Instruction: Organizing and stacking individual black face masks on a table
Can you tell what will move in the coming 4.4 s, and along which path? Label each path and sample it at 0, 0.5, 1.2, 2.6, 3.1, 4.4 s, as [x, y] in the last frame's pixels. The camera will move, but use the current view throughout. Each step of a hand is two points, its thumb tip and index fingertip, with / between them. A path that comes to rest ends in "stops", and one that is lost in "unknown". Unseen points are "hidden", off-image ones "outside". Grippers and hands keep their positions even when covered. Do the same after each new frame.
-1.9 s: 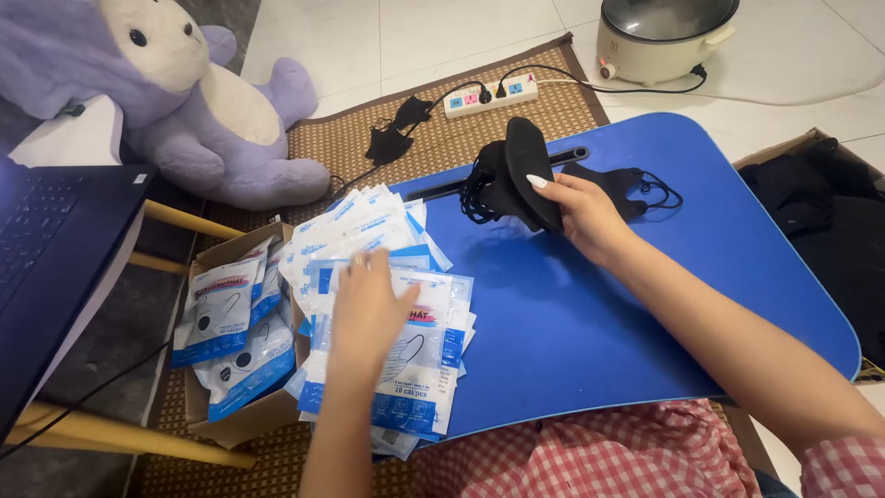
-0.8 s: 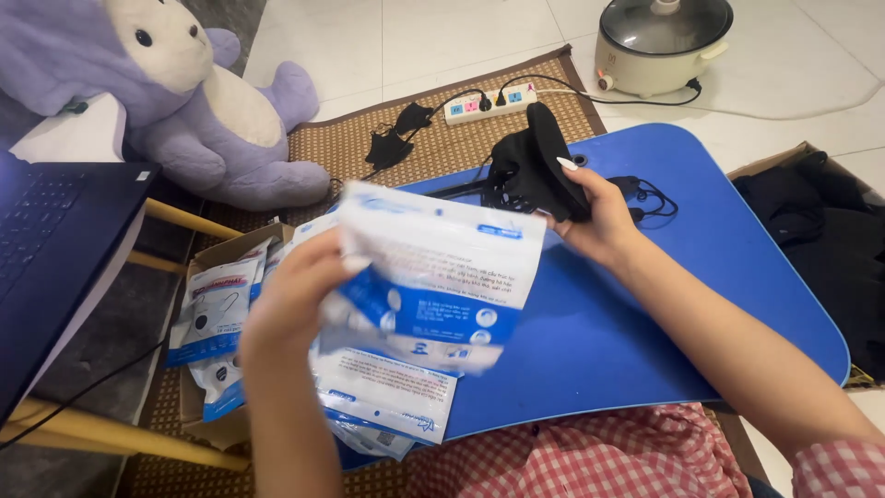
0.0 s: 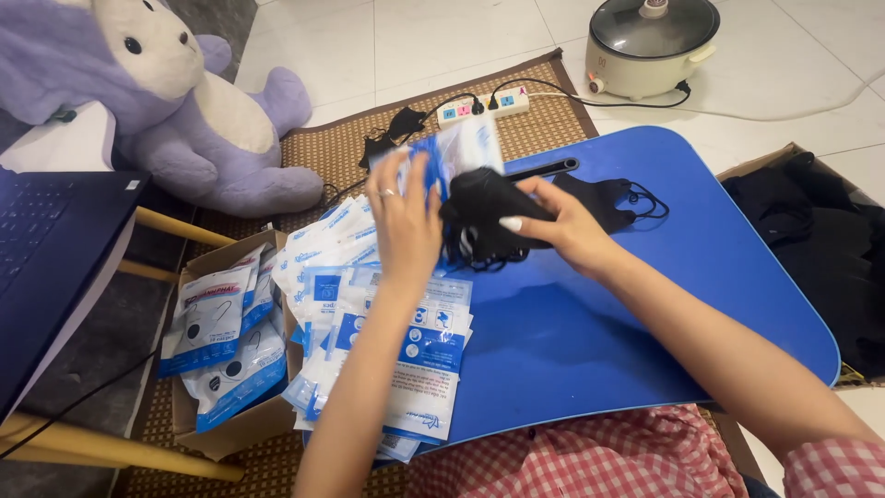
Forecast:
stack of black face masks: [491, 214] [490, 239] [496, 256] [509, 218] [494, 288] [512, 252]
white and blue plastic mask pouch: [445, 159] [480, 166] [466, 180] [452, 179] [465, 167] [450, 194]
left hand: [428, 185]/[428, 153] [467, 248]/[474, 242] [488, 252]/[483, 217] [481, 238]/[485, 222] [479, 243]/[461, 226] [493, 244]/[500, 226]
right hand: [502, 227]/[501, 201] [508, 243]/[496, 218] [515, 261]/[497, 241] [530, 216]/[506, 211] [522, 289]/[490, 263] [493, 231]/[491, 223]

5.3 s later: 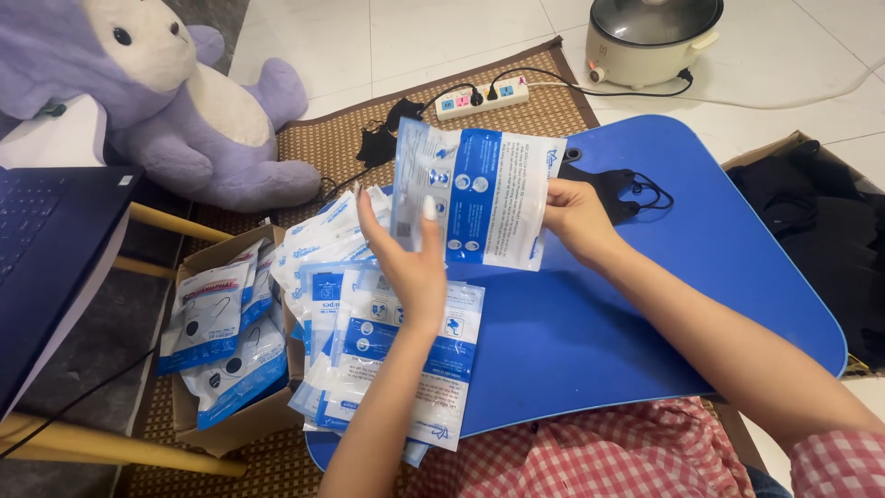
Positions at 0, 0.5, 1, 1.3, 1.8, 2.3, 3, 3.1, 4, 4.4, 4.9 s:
white and blue plastic mask pouch: [477, 196] [483, 187] [481, 221] [477, 218] [478, 218] [471, 195] [505, 197] [493, 205] [357, 142] [192, 306] [229, 330]
left hand: [429, 210]/[361, 189] [418, 202]/[421, 199] [455, 235]/[452, 231] [448, 205]/[446, 212] [446, 231]/[453, 215] [417, 217]/[428, 215] [479, 224]/[465, 192] [469, 218]/[458, 192] [367, 188]/[360, 179] [191, 326]/[173, 330] [293, 347]/[273, 312]
right hand: [511, 207]/[507, 190] [523, 187]/[522, 160] [512, 238]/[502, 222] [506, 238]/[497, 229] [503, 246]/[498, 242] [533, 193]/[550, 121] [532, 169]/[539, 173] [525, 177]/[533, 178] [536, 172]/[519, 181] [525, 184]/[513, 191] [550, 158]/[540, 162]

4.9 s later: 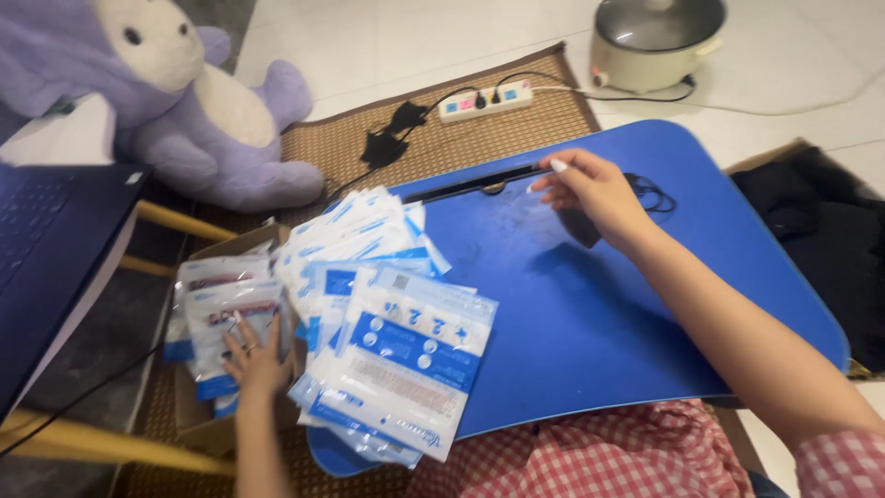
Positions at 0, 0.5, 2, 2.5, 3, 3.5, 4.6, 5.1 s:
large bunch of black face masks: [816, 235] [816, 235] outside outside [656, 236] [654, 252] stops
black face mask: hidden hidden hidden hidden hidden hidden [531, 189] [569, 123]
left hand: [294, 347]/[275, 313] [258, 269]/[249, 232] [484, 267]/[496, 248] [483, 266]/[495, 248] [482, 262]/[493, 248] [459, 228]/[470, 212] [460, 238]/[471, 212] [431, 227]/[428, 203]
right hand: [552, 164]/[542, 168] [758, 135]/[778, 117] outside [778, 139]/[801, 60] [612, 201]/[629, 118] [687, 190]/[666, 172] [571, 132]/[581, 149] [622, 117]/[611, 117]

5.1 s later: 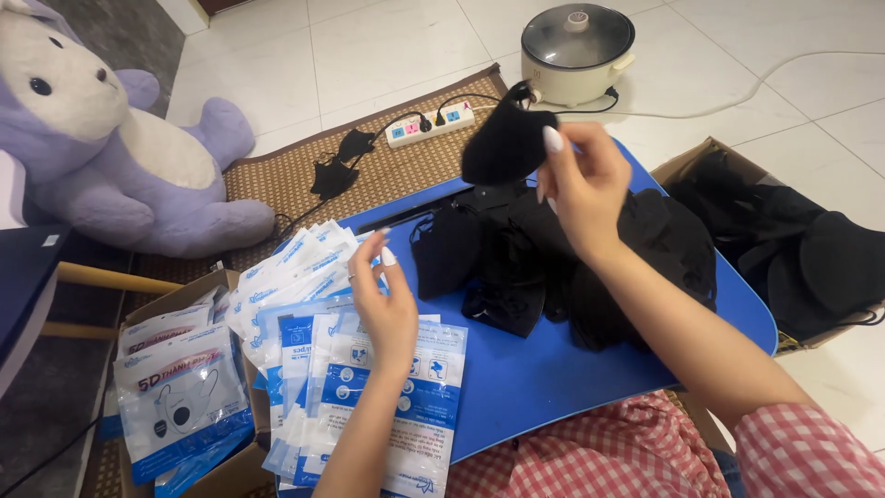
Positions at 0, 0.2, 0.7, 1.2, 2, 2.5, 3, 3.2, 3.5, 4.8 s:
black face mask: [505, 144] [443, 202] [413, 242] [414, 224] [337, 242] [338, 240] [339, 240] [339, 240] [335, 242] hidden
black face mask: hidden hidden hidden hidden [455, 224] [455, 224] [455, 224] [455, 225] [437, 212] [368, 247]
left hand: [385, 257]/[380, 233] [396, 265]/[422, 236] [415, 258]/[417, 239] [423, 255]/[420, 242] [338, 256]/[340, 249] [339, 253]/[340, 248] [340, 256]/[343, 251] [340, 257]/[342, 252] [333, 255]/[336, 249] [355, 258]/[366, 255]
right hand: [552, 135]/[543, 135] [493, 225]/[486, 219] [467, 223]/[472, 179] [462, 228]/[461, 213] [458, 281]/[447, 257] [466, 283]/[445, 258] [479, 283]/[448, 262] [477, 272]/[448, 258] [480, 205]/[473, 193] [507, 176]/[497, 167]

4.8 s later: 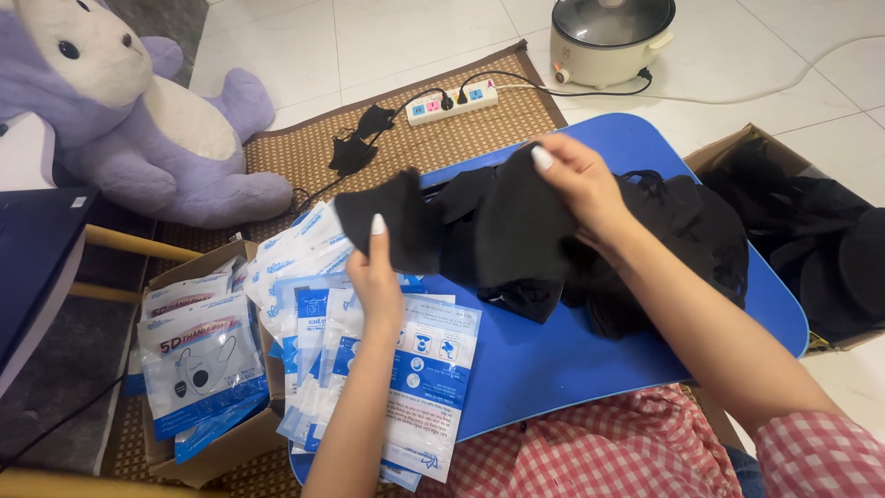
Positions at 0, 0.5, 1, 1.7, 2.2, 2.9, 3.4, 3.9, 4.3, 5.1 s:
black face mask: [523, 221] [482, 266] [351, 224] [363, 221] [365, 218] [365, 221] [366, 219] [384, 221] [400, 220] hidden
black face mask: hidden [454, 199] [454, 199] [454, 199] [454, 199] [455, 194] [478, 142] [501, 150] [463, 202] [400, 210]
left hand: [377, 234]/[388, 231] [473, 251]/[478, 274] [332, 229]/[362, 232] [347, 236]/[372, 242] [350, 238]/[372, 246] [353, 239]/[373, 244] [352, 242]/[374, 246] [367, 229]/[389, 234] [425, 228]/[439, 224] [387, 229]/[391, 222]
right hand: [538, 156]/[528, 146] [485, 214]/[480, 204] [489, 203]/[473, 189] [474, 254]/[462, 242] [464, 255]/[463, 231] [470, 239]/[459, 221] [536, 138]/[518, 129] [518, 170]/[512, 143] [474, 224]/[470, 215] [471, 231]/[469, 225]

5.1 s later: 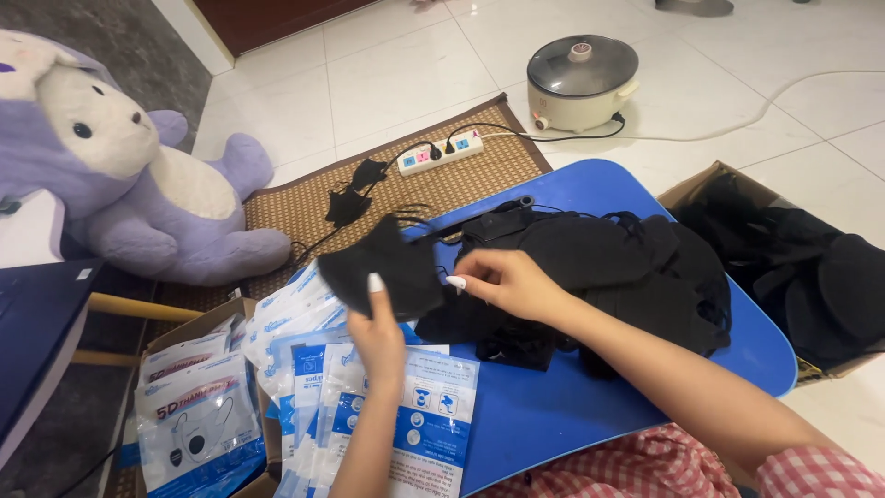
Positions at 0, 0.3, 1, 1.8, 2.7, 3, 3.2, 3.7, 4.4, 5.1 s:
black face mask: [383, 270] [349, 274] [343, 277] [369, 275] hidden hidden hidden hidden hidden hidden
black face mask: [456, 318] [455, 315] [450, 264] [460, 248] [360, 279] [362, 278] [364, 279] [367, 279] [390, 282] hidden
black face mask: hidden hidden hidden hidden [485, 287] [489, 288] [491, 286] [495, 289] [472, 267] [413, 277]
left hand: [375, 284]/[380, 276] [344, 290]/[349, 285] [340, 287]/[338, 280] [363, 286]/[367, 283] [353, 282]/[356, 284] [355, 285]/[358, 284] [357, 285]/[361, 284] [358, 281]/[365, 284] [385, 279]/[389, 279] [410, 282]/[406, 277]
right hand: [456, 281]/[454, 275] [464, 365]/[444, 299] [477, 252]/[469, 240] [484, 228]/[481, 238] [467, 277]/[462, 247] [490, 302]/[483, 267] [500, 284]/[497, 274] [499, 309]/[489, 269] [493, 226]/[480, 217] [492, 239]/[482, 215]

